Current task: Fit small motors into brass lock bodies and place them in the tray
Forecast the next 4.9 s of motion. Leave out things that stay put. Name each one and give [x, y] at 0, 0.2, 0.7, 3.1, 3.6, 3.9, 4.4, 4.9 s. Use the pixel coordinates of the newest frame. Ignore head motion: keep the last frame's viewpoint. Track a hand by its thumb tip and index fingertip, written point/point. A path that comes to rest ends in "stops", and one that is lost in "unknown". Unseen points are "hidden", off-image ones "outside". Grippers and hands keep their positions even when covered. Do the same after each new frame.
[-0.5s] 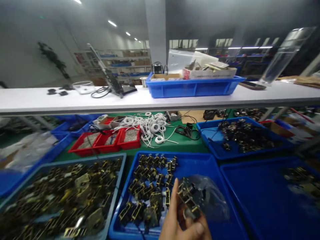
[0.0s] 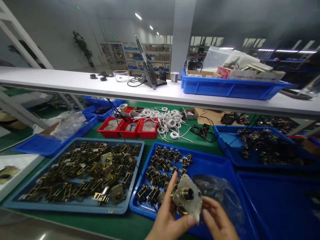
brass lock body with motor: [187, 197] [187, 211] [195, 215] hidden hidden hidden [187, 210] [186, 222]
small black part: hidden hidden hidden hidden hidden [217, 191] [221, 200] [195, 227]
left hand: [191, 219]/[175, 175] [189, 224]/[181, 193] outside/[178, 190] unknown

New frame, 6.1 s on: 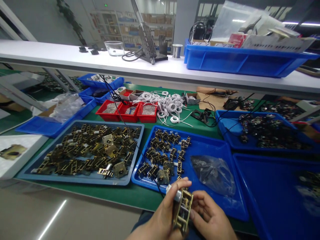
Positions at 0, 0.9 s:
brass lock body with motor: [183, 210] [162, 205]
left hand: [187, 222]/[173, 188] [161, 229]/[151, 178]
right hand: [189, 209]/[188, 203] [165, 199]/[171, 204]

